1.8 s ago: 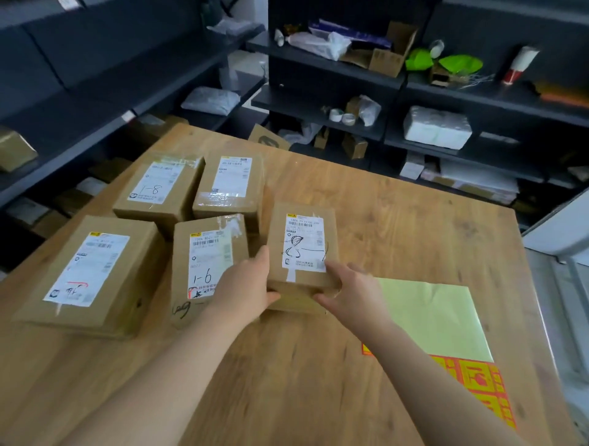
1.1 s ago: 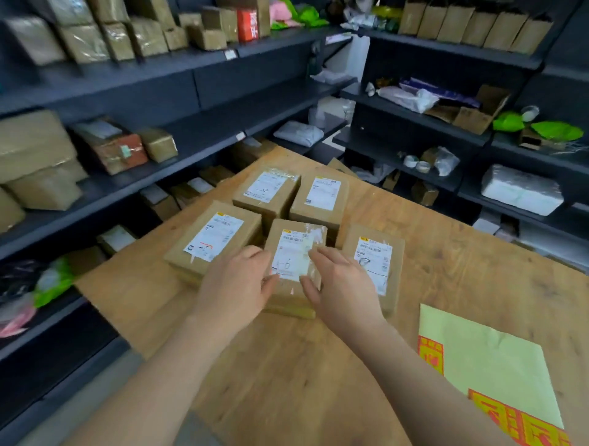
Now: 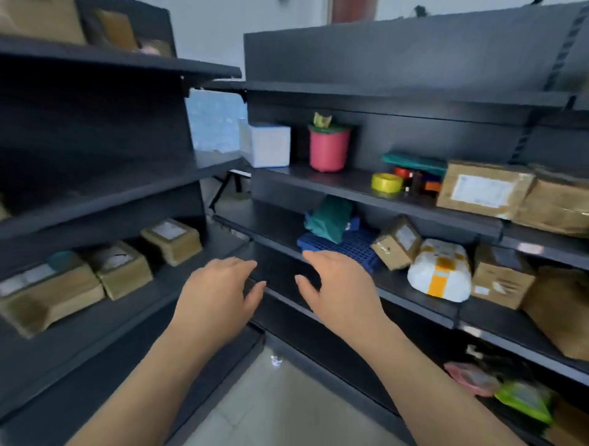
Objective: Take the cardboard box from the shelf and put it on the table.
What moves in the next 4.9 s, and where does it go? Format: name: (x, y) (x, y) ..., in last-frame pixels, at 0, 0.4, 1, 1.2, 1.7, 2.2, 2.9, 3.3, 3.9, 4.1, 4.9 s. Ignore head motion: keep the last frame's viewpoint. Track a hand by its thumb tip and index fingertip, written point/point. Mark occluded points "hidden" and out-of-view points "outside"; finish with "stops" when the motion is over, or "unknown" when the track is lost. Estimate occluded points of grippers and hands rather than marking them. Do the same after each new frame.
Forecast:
long cardboard box with black print: hidden outside outside outside outside (62, 166) (287, 277) outside hidden hidden hidden
left hand: (265, 280)/(256, 265) (124, 243)/(111, 231) outside outside outside (56, 197)/(26, 140) (237, 311)/(267, 224) outside unknown
right hand: (299, 274)/(305, 258) (160, 227)/(161, 214) outside outside outside (66, 183)/(92, 140) (248, 308)/(319, 253) outside unknown

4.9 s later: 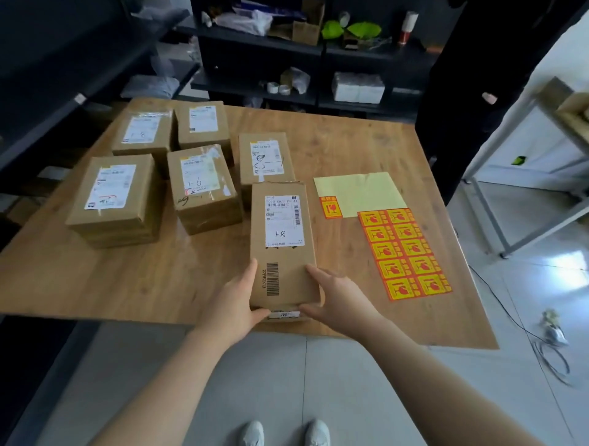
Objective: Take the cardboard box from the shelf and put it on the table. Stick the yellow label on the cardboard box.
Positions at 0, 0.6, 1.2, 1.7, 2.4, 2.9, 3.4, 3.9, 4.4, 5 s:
yellow and red fragile label: (330, 207) (330, 207) (330, 207) (330, 207) (338, 202) (338, 201) (344, 196) (373, 185) (358, 186) (301, 247)
left hand: (270, 308)/(253, 252) (305, 248)/(296, 236) (320, 176)/(316, 173) (325, 196)/(316, 181) (337, 187)/(331, 188) (333, 185)/(334, 186) (323, 186)/(324, 190) (321, 181)/(317, 175) (347, 189)/(346, 192) (286, 239)/(290, 251)
right hand: (298, 304)/(306, 260) (345, 246)/(344, 224) (351, 204)/(354, 193) (341, 209)/(342, 195) (344, 192)/(343, 187) (345, 191)/(344, 191) (355, 206)/(356, 205) (383, 184)/(385, 186) (368, 178)/(370, 176) (315, 246)/(313, 258)

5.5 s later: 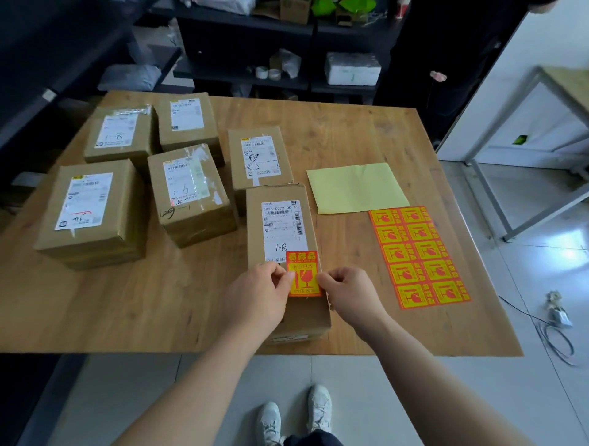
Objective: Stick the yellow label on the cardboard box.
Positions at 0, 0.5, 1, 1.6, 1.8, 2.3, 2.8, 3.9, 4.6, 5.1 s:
long cardboard box with black print: (287, 262) (287, 262) (287, 262) (287, 262) (287, 262) (287, 262) (287, 262) (287, 262) (306, 244) (334, 138)
yellow and red fragile label: (303, 274) (302, 261) (301, 264) (303, 266) (302, 265) (299, 264) (303, 269) (306, 271) (330, 255) (358, 124)
left hand: (292, 267)/(285, 281) (292, 251)/(282, 267) (294, 253)/(282, 266) (291, 274)/(288, 249) (293, 271)/(289, 241) (288, 281)/(289, 256) (286, 293)/(292, 277) (297, 310)/(301, 291) (311, 304)/(291, 272) (337, 151)/(318, 135)
right hand: (318, 269)/(317, 287) (314, 256)/(317, 275) (311, 261)/(314, 275) (311, 267)/(312, 248) (310, 262)/(310, 237) (309, 276)/(307, 252) (315, 289)/(310, 276) (316, 298)/(311, 286) (340, 282)/(338, 273) (367, 144)/(368, 164)

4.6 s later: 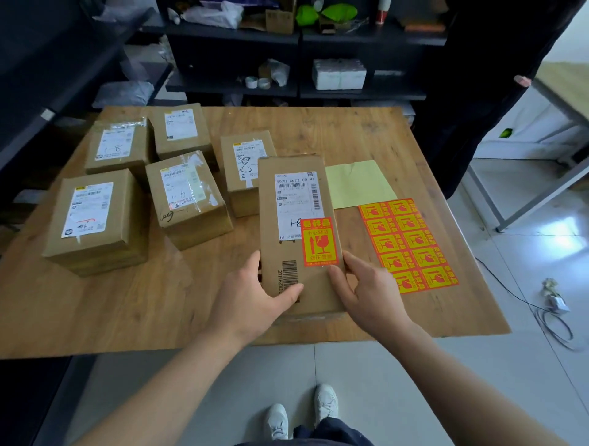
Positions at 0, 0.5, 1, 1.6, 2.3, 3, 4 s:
long cardboard box with black print: (298, 236) (318, 137) (311, 113) (307, 119) stops
small cardboard box marked 8: (245, 169) (245, 169) (245, 169) (245, 169) (252, 168) (280, 226) (277, 235)
yellow and red fragile label: (318, 242) (337, 123) (323, 98) (318, 110) stops
left hand: (303, 287)/(284, 260) (319, 147)/(302, 134) (311, 110)/(301, 105) (306, 123)/(295, 119) (248, 176)/(228, 166) (270, 243)/(258, 221) (379, 238)/(371, 217)
right hand: (329, 266)/(328, 260) (347, 139)/(350, 158) (329, 107)/(337, 122) (323, 117)/(330, 127) (269, 165)/(277, 162) (294, 235)/(307, 214) (395, 259)/(398, 237)

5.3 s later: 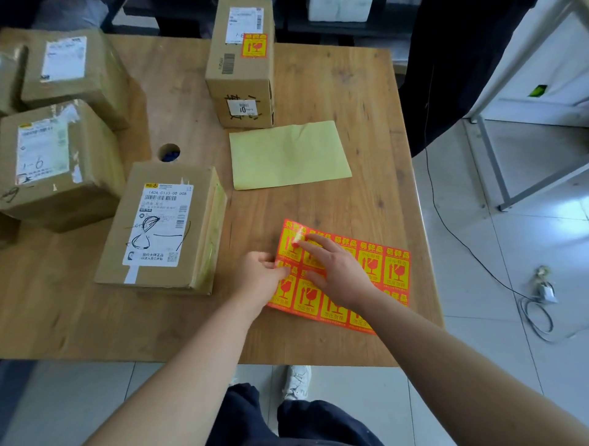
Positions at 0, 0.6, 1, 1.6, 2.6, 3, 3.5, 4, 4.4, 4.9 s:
yellow and red fragile label: (293, 241) (295, 244) (298, 249) (320, 238) (245, 260) (178, 283) (171, 262) (177, 257) stops
sheet of yellow and red fragile labels: (339, 278) (345, 280) (347, 288) (333, 304) (325, 308) stops
left hand: (291, 266)/(277, 256) (289, 274)/(291, 265) (290, 278)/(292, 268) (267, 280)/(270, 268) (229, 257)/(230, 268) (163, 277)/(163, 289) (159, 255)/(153, 266) (165, 248)/(157, 256) (166, 248)/(157, 257) (171, 253)/(157, 258)
right hand: (305, 270)/(297, 238) (292, 270)/(288, 262) (293, 268)/(290, 270) (344, 228)/(340, 232) (263, 253)/(263, 253) (195, 278)/(198, 281) (192, 250)/(190, 266) (198, 246)/(196, 256) (197, 246)/(198, 253) (192, 253)/(200, 254)

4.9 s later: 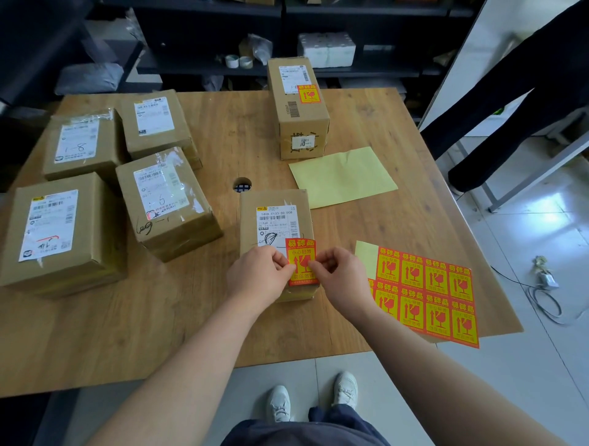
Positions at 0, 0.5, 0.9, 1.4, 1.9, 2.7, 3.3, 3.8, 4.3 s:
small cardboard box marked 8: (277, 240) (277, 240) (277, 240) (277, 240) (277, 240) (245, 119) (230, 105) (231, 104) (236, 106)
yellow and red fragile label: (301, 261) (300, 261) (301, 262) (297, 267) (302, 265) (268, 126) (246, 107) (244, 106) (250, 104)
left hand: (295, 260)/(285, 265) (290, 270)/(290, 251) (292, 262)/(288, 230) (288, 271)/(289, 244) (269, 272)/(251, 240) (234, 135)/(218, 128) (219, 112)/(208, 109) (217, 109)/(207, 107) (168, 181)/(155, 172)
right hand: (310, 259)/(317, 259) (309, 266)/(303, 251) (310, 261)/(312, 227) (304, 272)/(301, 245) (310, 270)/(321, 240) (273, 123)/(272, 140) (249, 105)/(251, 115) (248, 105)/(250, 106) (215, 169)/(223, 164)

